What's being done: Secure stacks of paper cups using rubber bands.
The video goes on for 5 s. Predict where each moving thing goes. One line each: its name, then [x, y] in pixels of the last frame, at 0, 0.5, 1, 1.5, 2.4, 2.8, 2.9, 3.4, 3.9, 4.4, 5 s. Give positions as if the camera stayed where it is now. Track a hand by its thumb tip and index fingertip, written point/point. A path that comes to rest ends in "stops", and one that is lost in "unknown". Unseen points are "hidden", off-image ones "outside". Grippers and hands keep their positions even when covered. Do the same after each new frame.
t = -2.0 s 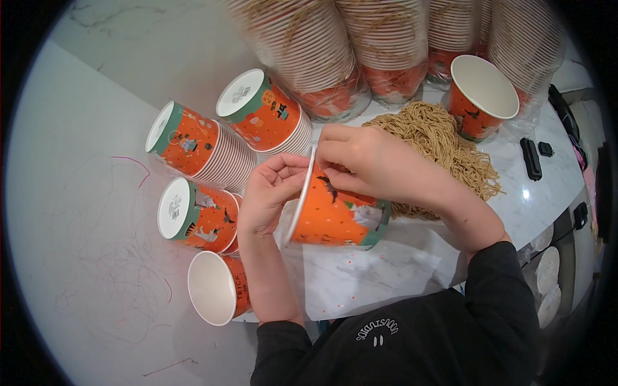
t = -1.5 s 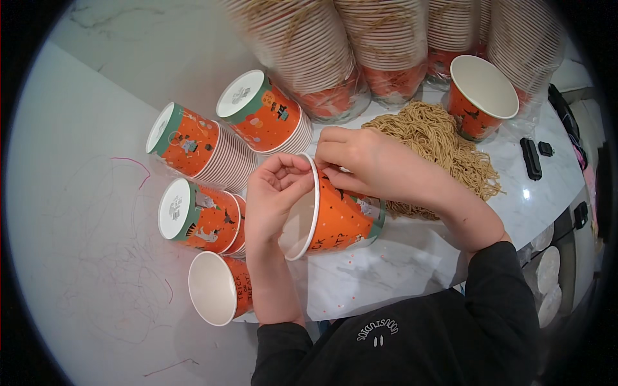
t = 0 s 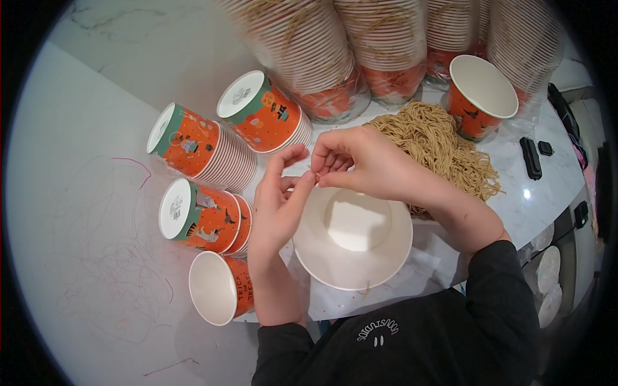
orange Halloween paper bucket: [352, 232] [347, 234] [348, 236] [341, 231] stops
tan twine handle: hidden [313, 175] [311, 229] [303, 247] [304, 246] [303, 247] [303, 247] [304, 242] [304, 243] [300, 238] [299, 237]
left hand: [310, 172]/[302, 152] [301, 195]/[294, 194] [280, 178]/[281, 177] [306, 182]/[295, 179] [306, 178]/[295, 177] [300, 173]/[295, 168] [300, 174]/[299, 166] [298, 191]/[295, 179] [303, 186]/[299, 180] [303, 184]/[306, 176] [297, 171]/[297, 171]
right hand: [322, 183]/[322, 170] [325, 176]/[320, 168] [323, 179]/[320, 171] [319, 163]/[316, 158] [316, 177]/[313, 162] [327, 178]/[322, 170] [326, 175]/[323, 170] [323, 170]/[318, 164] [321, 180]/[316, 174] [316, 205]/[311, 182] [309, 186]/[314, 177]

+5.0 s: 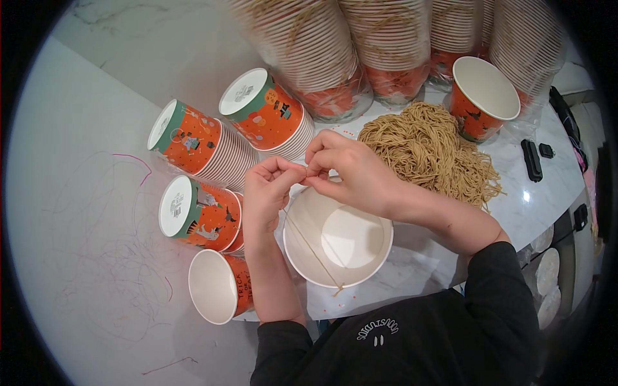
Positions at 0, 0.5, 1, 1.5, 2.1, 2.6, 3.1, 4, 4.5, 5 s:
tan twine handle: [301, 235] [303, 229] [303, 225] [304, 223] [300, 225] [298, 222] [298, 221] [299, 220] [294, 220] [294, 221]
left hand: [300, 169]/[299, 169] [303, 166]/[303, 168] [302, 168]/[301, 166] [304, 163]/[302, 156] [306, 165]/[305, 159] [304, 158]/[302, 152] [303, 158]/[300, 152] [299, 162]/[298, 162] [290, 155]/[292, 157] [304, 171]/[301, 163]
right hand: [312, 185]/[317, 176] [315, 179]/[322, 173] [317, 179]/[320, 171] [317, 169]/[319, 161] [316, 158]/[317, 159] [311, 155]/[312, 156] [310, 159]/[308, 161] [310, 165]/[304, 163] [306, 168]/[304, 167] [311, 165]/[308, 155]

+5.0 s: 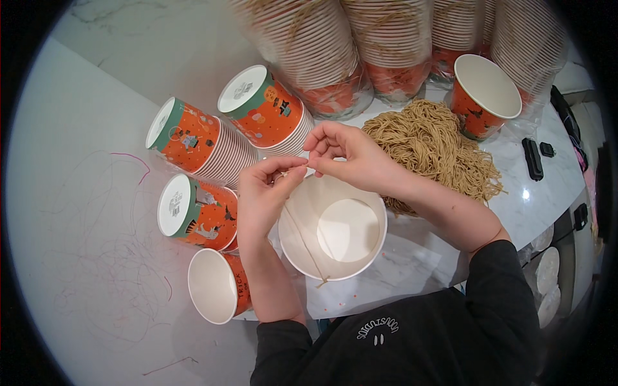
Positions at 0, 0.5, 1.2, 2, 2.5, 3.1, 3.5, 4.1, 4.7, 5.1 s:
orange Halloween paper bucket: [332, 226] [331, 226] [329, 223] [301, 222] [208, 99] [193, 206] [204, 214] [193, 209] [107, 180] [126, 177]
orange Halloween paper bucket: [198, 211] [198, 211] [198, 211] [198, 211] [198, 211] [198, 211] hidden hidden [140, 220] [156, 221]
tan twine handle: [294, 220] [292, 225] [282, 220] [257, 252] hidden hidden hidden hidden [165, 231] [170, 261]
left hand: [303, 169]/[301, 161] [301, 175]/[299, 171] [287, 169]/[286, 165] [247, 214]/[230, 210] [229, 257]/[209, 249] [212, 258]/[176, 243] [223, 268]/[192, 247] [204, 300]/[187, 282] [131, 238]/[149, 212] [134, 252]/[137, 241]
right hand: [311, 163]/[307, 153] [317, 166]/[312, 151] [318, 165]/[313, 154] [332, 185]/[339, 181] [258, 137]/[253, 98] [228, 192]/[208, 172] [272, 214]/[249, 185] [222, 235]/[217, 172] [138, 195]/[150, 165] [159, 205]/[168, 148]

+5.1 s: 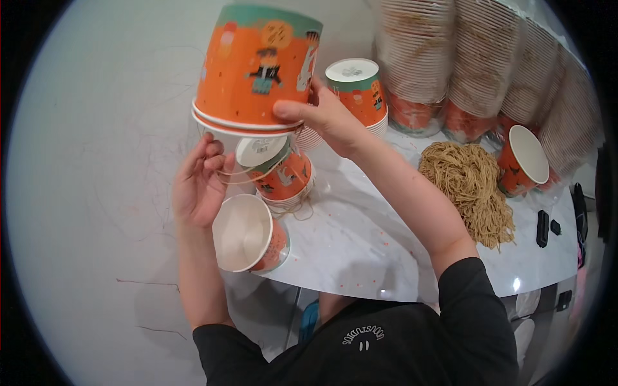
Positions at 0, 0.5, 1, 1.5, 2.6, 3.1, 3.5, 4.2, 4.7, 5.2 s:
orange Halloween paper bucket: [259, 68] [252, 141] [262, 155] [267, 155] stops
orange Halloween paper bucket: [249, 234] [249, 234] [248, 232] [352, 208] [397, 196] [397, 196] [397, 196] [393, 195] [408, 173] [410, 172]
tan twine handle: hidden hidden hidden hidden [462, 171] [438, 170] [435, 176] [433, 145] [426, 152] [424, 148]
left hand: [197, 144]/[208, 136] [204, 162]/[216, 164] [269, 262]/[252, 233] [340, 253]/[350, 240] [460, 192]/[459, 164] [423, 167]/[420, 163] [433, 165]/[421, 166] [405, 163]/[404, 154] [415, 141]/[412, 139] [421, 147]/[420, 155]
right hand: [274, 108]/[284, 77] [267, 179]/[285, 120] [271, 193]/[298, 140] [428, 143]/[429, 138] [471, 165]/[469, 160] [451, 176]/[450, 165] [428, 182]/[419, 151] [435, 145]/[437, 145] [431, 155]/[431, 151] [429, 154]/[430, 148]

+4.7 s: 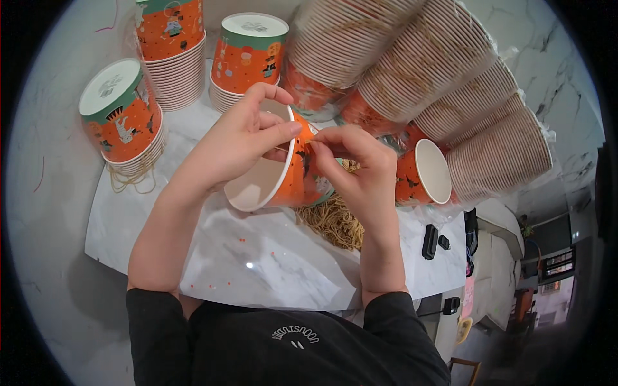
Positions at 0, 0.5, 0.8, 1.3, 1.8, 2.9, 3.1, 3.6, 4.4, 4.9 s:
orange Halloween paper bucket: [280, 164] [284, 164] [283, 163] [282, 152] [284, 146] [277, 169] [276, 201] [291, 237] [283, 222] [288, 228]
tan twine handle: [312, 142] [312, 136] [316, 141] [316, 136] [312, 136] [307, 143] [317, 159] [320, 158] [318, 156] [314, 145]
left hand: [301, 124]/[298, 122] [308, 134]/[303, 143] [305, 127]/[289, 140] [299, 120]/[296, 106] [302, 129]/[306, 120] [292, 135]/[284, 136] [300, 157]/[292, 149] [307, 161]/[313, 157] [303, 146]/[303, 152] [307, 149]/[311, 156]
right hand: [318, 147]/[319, 142] [316, 146]/[319, 138] [314, 145]/[317, 138] [320, 139]/[326, 131] [319, 138]/[323, 136] [318, 146]/[316, 136] [306, 168]/[307, 156] [326, 155]/[319, 150] [348, 166]/[343, 156] [326, 153]/[325, 142]

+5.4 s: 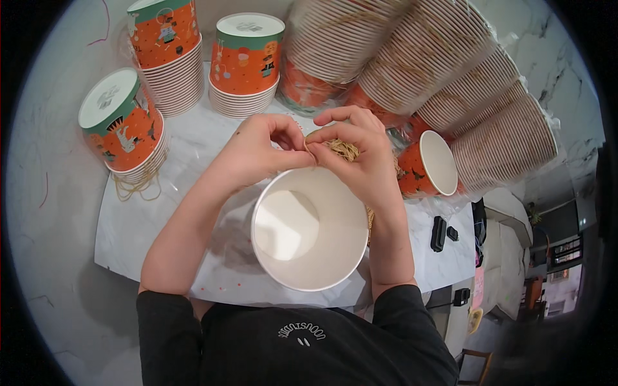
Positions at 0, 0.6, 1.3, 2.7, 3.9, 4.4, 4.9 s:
orange Halloween paper bucket: [309, 228] [297, 226] [294, 229] [297, 229] [292, 228] [285, 227] [280, 223]
tan twine handle: [306, 145] [309, 156] [293, 163] [308, 155] [300, 154] [289, 154] [291, 140]
left hand: [308, 158]/[301, 150] [306, 153]/[307, 142] [293, 155]/[291, 163] [303, 149]/[304, 157] [302, 141]/[301, 153] [286, 144]/[282, 150] [295, 126]/[300, 110]
right hand: [317, 149]/[320, 141] [314, 149]/[318, 143] [302, 168]/[303, 163] [316, 158]/[316, 147] [307, 162]/[316, 158] [300, 169]/[308, 165] [291, 163]/[298, 156]

